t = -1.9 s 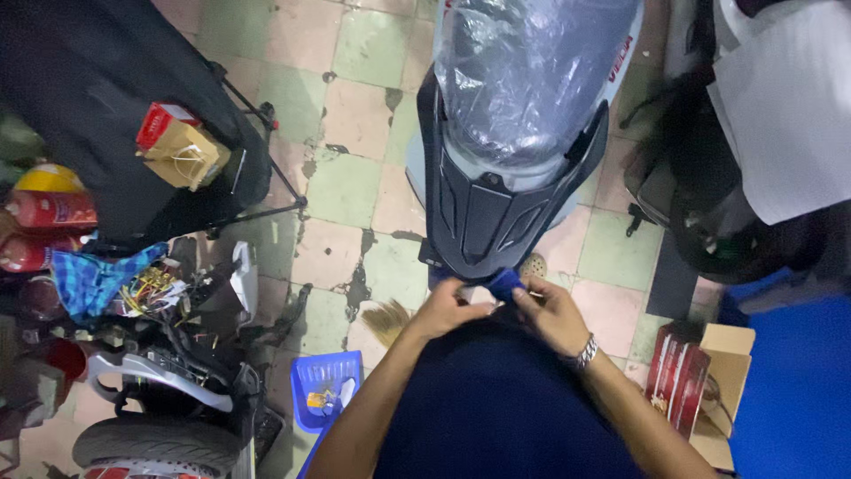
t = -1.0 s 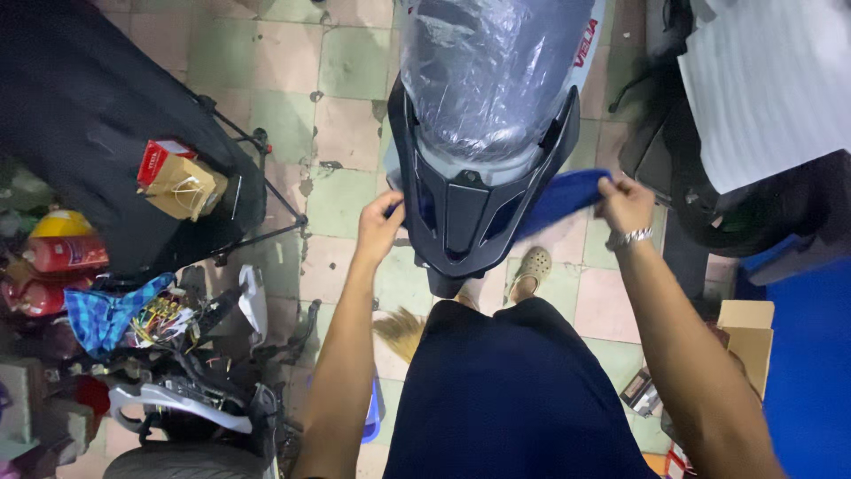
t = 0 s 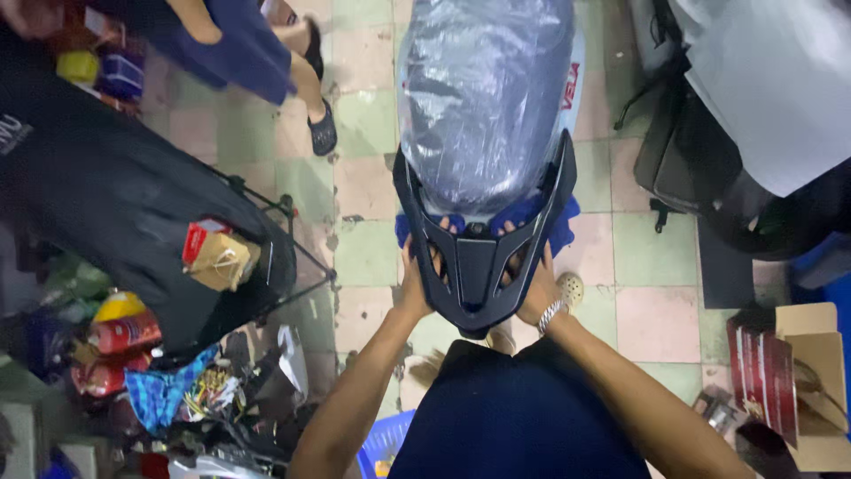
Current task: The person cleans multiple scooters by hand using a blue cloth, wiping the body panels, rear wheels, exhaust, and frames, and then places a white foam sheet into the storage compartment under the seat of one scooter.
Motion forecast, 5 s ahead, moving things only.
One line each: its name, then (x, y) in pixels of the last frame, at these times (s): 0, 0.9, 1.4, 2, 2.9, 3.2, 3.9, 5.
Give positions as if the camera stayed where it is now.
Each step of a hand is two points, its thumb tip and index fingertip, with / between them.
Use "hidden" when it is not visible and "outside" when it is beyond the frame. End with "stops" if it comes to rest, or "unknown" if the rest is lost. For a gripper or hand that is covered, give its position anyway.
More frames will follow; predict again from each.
blue cloth: (525, 216) (550, 252) (553, 245) (544, 232) (592, 113) (573, 82) (594, 51) outside
left hand: (451, 271)/(451, 233) (481, 327)/(473, 307) (518, 313)/(520, 279) (562, 246)/(561, 208) (623, 122)/(608, 96) (609, 54)/(597, 42) (634, 7)/(629, 2) outside
right hand: (499, 274)/(501, 235) (501, 321)/(503, 288) (551, 270)/(556, 241) (553, 220)/(537, 229) (588, 146)/(593, 118) (567, 90)/(582, 45) (585, 99)/(577, 79) outside

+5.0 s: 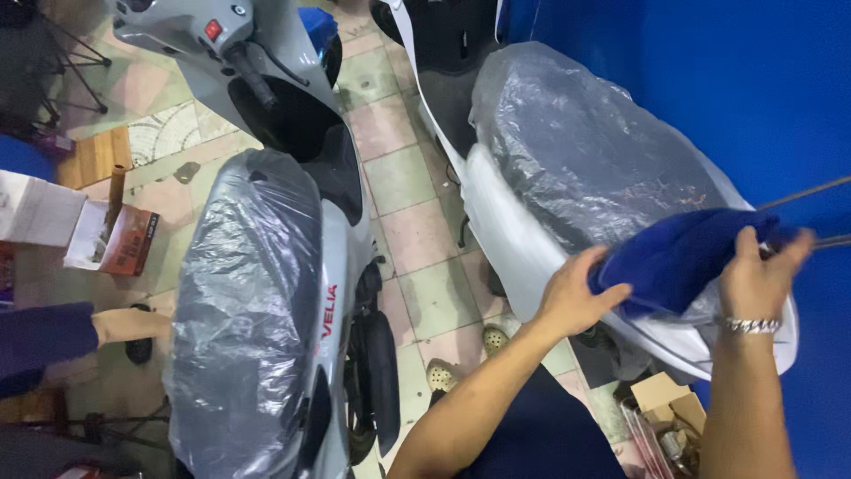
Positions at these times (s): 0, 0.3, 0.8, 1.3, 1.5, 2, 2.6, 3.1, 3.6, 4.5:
blue cloth: (685, 257) (678, 246) (672, 215) hidden hidden hidden hidden hidden hidden hidden
grey Velia scooter: (266, 239) (266, 239) (266, 239) (266, 239) (266, 239) (266, 239) (266, 239) (266, 239) (266, 239) (239, 352)
left hand: (622, 291)/(604, 255) (573, 292)/(568, 284) (496, 232)/(497, 229) (463, 140)/(463, 143) (474, 136)/(470, 143) (492, 83)/(488, 86) (477, 91)/(473, 103) (415, 206)/(419, 210) (339, 375)/(339, 376) outside
right hand: (752, 236)/(786, 226) (697, 253)/(754, 229) (537, 181)/(538, 169) (490, 143)/(495, 136) (502, 187)/(505, 185) (512, 226)/(512, 222) (511, 176)/(513, 174) (458, 174)/(457, 166) (398, 359)/(390, 355) (308, 456)/(340, 432)

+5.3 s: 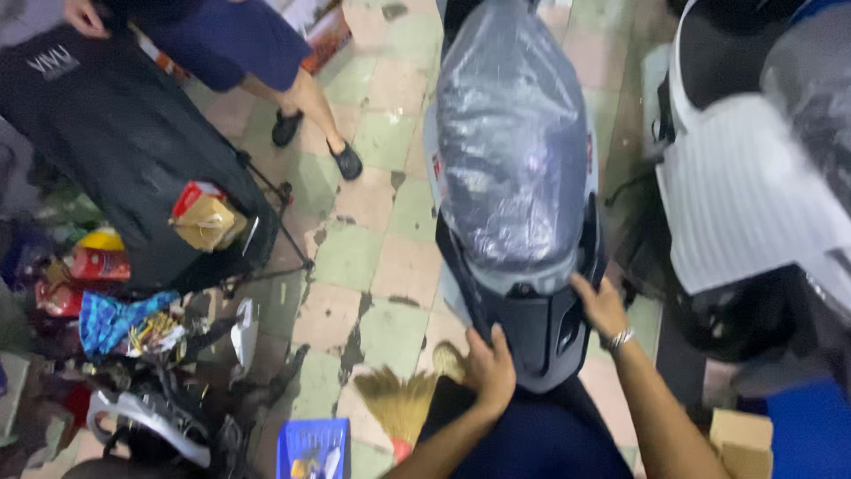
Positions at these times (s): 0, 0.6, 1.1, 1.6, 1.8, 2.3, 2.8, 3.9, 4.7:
grey Velia scooter: (512, 153) (509, 170) (512, 147) (476, 104) (432, 96) (386, 78) (403, 83) (396, 61) (414, 27)
left hand: (494, 327)/(480, 331) (487, 311)/(490, 316) (487, 292)/(486, 316) (431, 258)/(422, 281) (376, 238)/(366, 259) (310, 208)/(303, 223) (340, 228)/(333, 247) (319, 221)/(313, 236) (614, 277)/(616, 274)
right hand: (573, 276)/(575, 274) (569, 332)/(567, 331) (570, 302)/(578, 327) (502, 275)/(506, 296) (440, 256)/(445, 272) (364, 230)/(360, 255) (401, 244)/(399, 270) (370, 228)/(372, 246) (617, 321)/(620, 320)

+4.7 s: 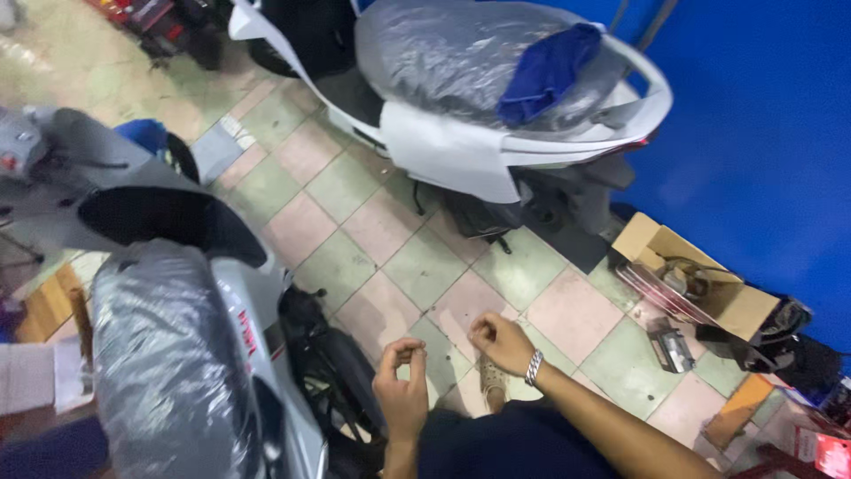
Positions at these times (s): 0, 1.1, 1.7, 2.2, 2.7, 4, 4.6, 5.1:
blue cloth: (548, 73) (578, 42) outside outside outside outside stops
white foam sheet: (449, 150) (449, 150) (449, 150) (449, 150) (449, 150) (520, 93) (524, 94) (462, 47)
plastic-wrapped seat of the white scooter: (479, 64) (479, 64) outside outside outside outside stops
left hand: (415, 351)/(414, 347) (523, 128)/(519, 119) (504, 11)/outside outside outside (458, 63)/(451, 58) outside outside
right hand: (472, 338)/(475, 332) (592, 99)/(607, 88) outside (599, 21)/(605, 3) (651, 94)/(667, 78) (547, 56)/(552, 56) (623, 31)/(627, 38) outside

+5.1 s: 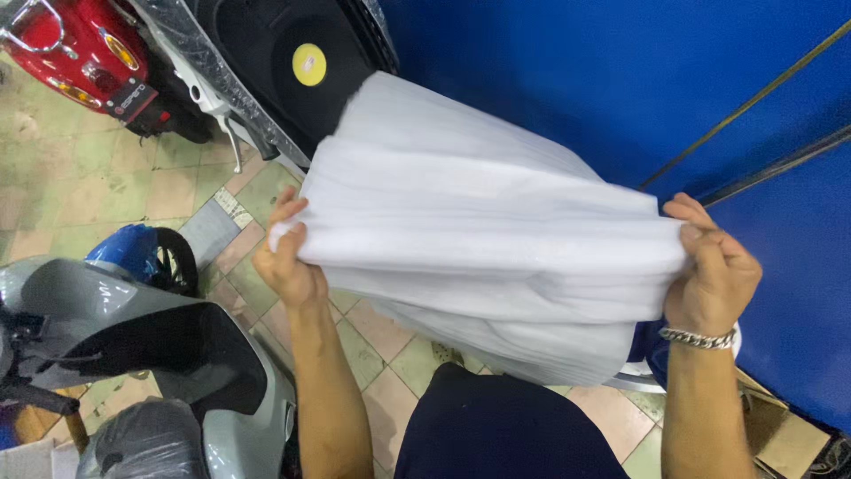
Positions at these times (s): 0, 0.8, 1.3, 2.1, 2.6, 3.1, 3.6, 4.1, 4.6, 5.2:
white foam sheet: (485, 233) (528, 191) (499, 243) (475, 287) (486, 307) (473, 249) (471, 208) (465, 204) stops
left hand: (297, 227)/(298, 203) (353, 179)/(367, 162) (370, 220)/(357, 192) (339, 280)/(316, 229) (387, 331)/(425, 313) (433, 246)/(421, 242) (441, 233)/(414, 221) (437, 206)/(411, 169) (453, 213)/(433, 172) (428, 239)/(419, 212)
right hand: (689, 231)/(682, 228) (674, 159)/(684, 123) (633, 231)/(645, 218) (601, 284)/(599, 202) (567, 319)/(576, 286) (538, 283)/(554, 258) (484, 248)/(510, 223) (493, 247)/(508, 234) (485, 243)/(510, 215) (447, 251)/(456, 271)

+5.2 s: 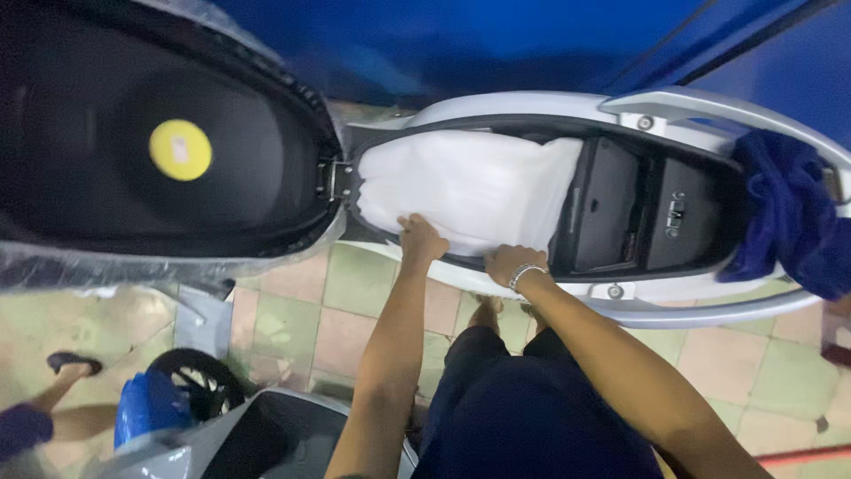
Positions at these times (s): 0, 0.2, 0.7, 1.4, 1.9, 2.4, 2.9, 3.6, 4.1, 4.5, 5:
blue cloth: (787, 216) (787, 216) (787, 216) (787, 216) (787, 216) (787, 216) (782, 207) outside (640, 407) (499, 427) (352, 374)
white foam sheet: (468, 190) (464, 193) (461, 202) (469, 209) (469, 209) hidden hidden hidden hidden hidden hidden
plastic-wrapped seat of the white scooter: (160, 146) (160, 146) (160, 146) (102, 152) (225, 93) (533, 182) (513, 178) stops
left hand: (440, 239)/(410, 215) (435, 240)/(415, 220) (404, 237)/(390, 227) (144, 237)/(77, 276) (332, 288)/(252, 295) (545, 331)/(548, 272) (820, 270)/(850, 234) outside (534, 424)/(535, 414) outside/(352, 464) (275, 434)/(274, 402)
right hand: (483, 259)/(500, 268) (483, 259)/(499, 264) (443, 256)/(446, 233) (440, 285)/(440, 257) (436, 353)/(439, 285) (586, 308)/(576, 304) (612, 354)/(597, 345) (711, 325)/(689, 309) (630, 433)/(614, 397) (451, 475)/(427, 446) (304, 381)/(299, 389)

